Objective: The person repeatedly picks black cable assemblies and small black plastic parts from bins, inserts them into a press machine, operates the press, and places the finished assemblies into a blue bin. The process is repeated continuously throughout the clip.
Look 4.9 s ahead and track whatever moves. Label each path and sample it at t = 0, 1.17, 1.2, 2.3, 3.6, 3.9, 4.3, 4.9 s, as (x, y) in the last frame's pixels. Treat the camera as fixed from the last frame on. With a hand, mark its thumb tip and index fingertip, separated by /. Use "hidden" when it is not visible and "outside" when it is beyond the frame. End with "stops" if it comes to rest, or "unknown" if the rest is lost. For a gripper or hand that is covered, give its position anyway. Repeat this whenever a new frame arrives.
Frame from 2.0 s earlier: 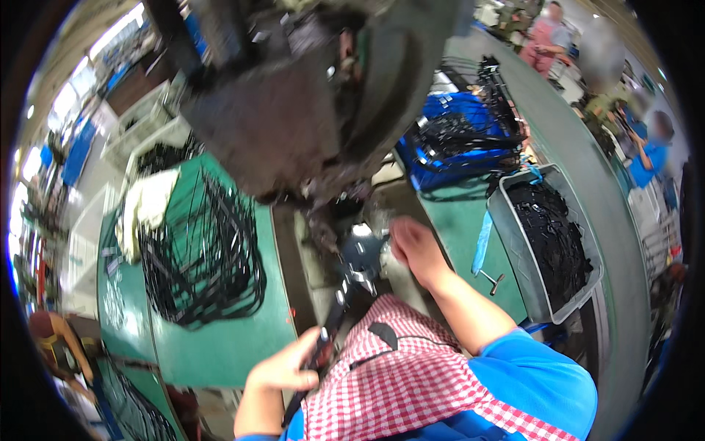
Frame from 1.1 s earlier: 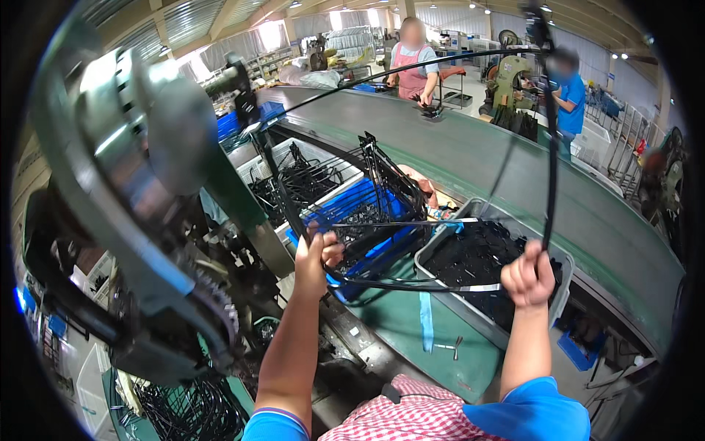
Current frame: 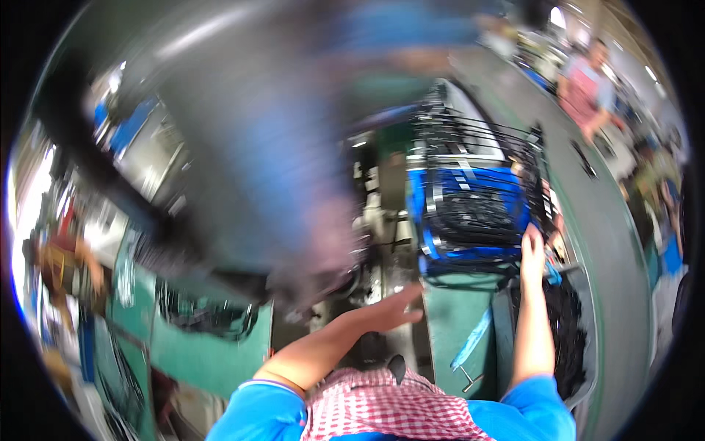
black U-shaped metal frame: hidden (192, 296) (191, 306) (279, 372) (278, 368) (290, 365) (291, 363) (281, 377)
small black plate with holes: hidden hidden hidden hidden hidden hidden (509, 323) (428, 299)
left hand: (417, 313)/(421, 285) (145, 350)/(143, 333) (137, 359)/(137, 333) (283, 396)/(296, 357) (275, 376)/(287, 362) (270, 378)/(285, 362) (270, 371)/(285, 359) (269, 382)/(293, 364)
right hand: (519, 238)/(520, 235) (284, 311)/(283, 288) (285, 318)/(284, 294) (345, 270)/(342, 257) (271, 300)/(272, 291) (461, 295)/(470, 279) (509, 329)/(520, 326) (444, 304)/(448, 298)

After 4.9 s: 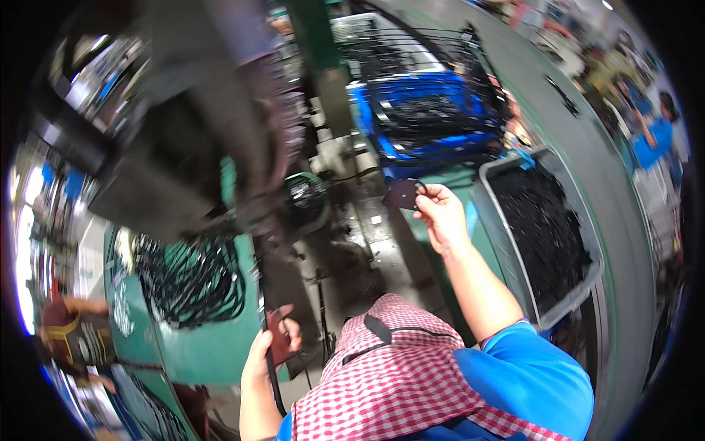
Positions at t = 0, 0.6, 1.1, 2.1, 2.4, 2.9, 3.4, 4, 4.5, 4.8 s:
black U-shaped metal frame: (281, 325) (277, 309) (275, 306) (295, 354) (309, 360) (360, 317) (266, 302) (257, 308) (262, 308) (268, 304)
small black plate with holes: (402, 195) (262, 232) (273, 232) (230, 333) (145, 392) (419, 369) hidden hidden hidden hidden
left hand: (268, 333)/(290, 309) (280, 327)/(294, 300) (278, 323)/(295, 296) (250, 409)/(266, 386) (247, 417)/(247, 400) (370, 346)/(349, 305) (282, 340)/(280, 303) (246, 344)/(272, 325) (253, 338)/(280, 315) (258, 340)/(281, 306)
right hand: (421, 196)/(423, 189) (275, 245)/(266, 243) (283, 258)/(270, 257) (375, 288)/(371, 294) (460, 223)/(391, 255) (329, 305)/(325, 300) (248, 270)/(255, 279) (253, 268)/(262, 282) (292, 248)/(284, 268) (315, 193)/(319, 179)

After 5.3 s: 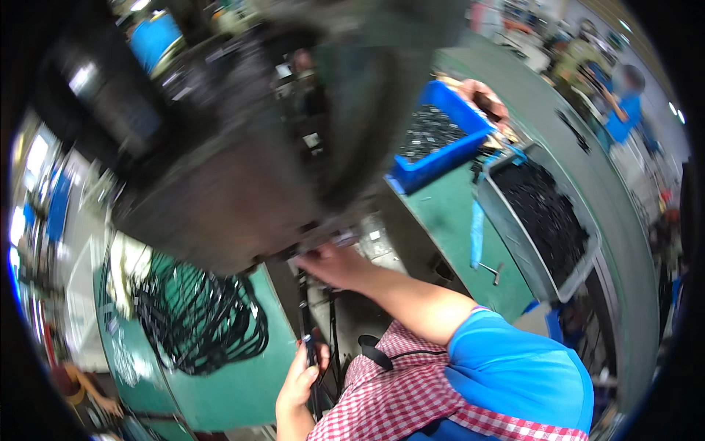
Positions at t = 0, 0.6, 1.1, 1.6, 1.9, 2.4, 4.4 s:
black U-shaped metal frame: (312, 336) (323, 337) (356, 337) (355, 353) (336, 349) (316, 341) (554, 147)
small black plate with holes: hidden hidden hidden (507, 204) (370, 252) (302, 262) outside
left hand: (314, 369)/(321, 337) (307, 361)/(305, 333) (322, 349)/(320, 321) (326, 355)/(316, 323) (330, 365)/(326, 326) (317, 366)/(329, 335) (533, 177)/(503, 85)
right hand: (297, 260)/(296, 248) (466, 209)/(469, 195) (512, 221)/(522, 213) (515, 197)/(513, 189) (382, 233)/(374, 223) (301, 229)/(304, 238) (585, 268)/(569, 290)

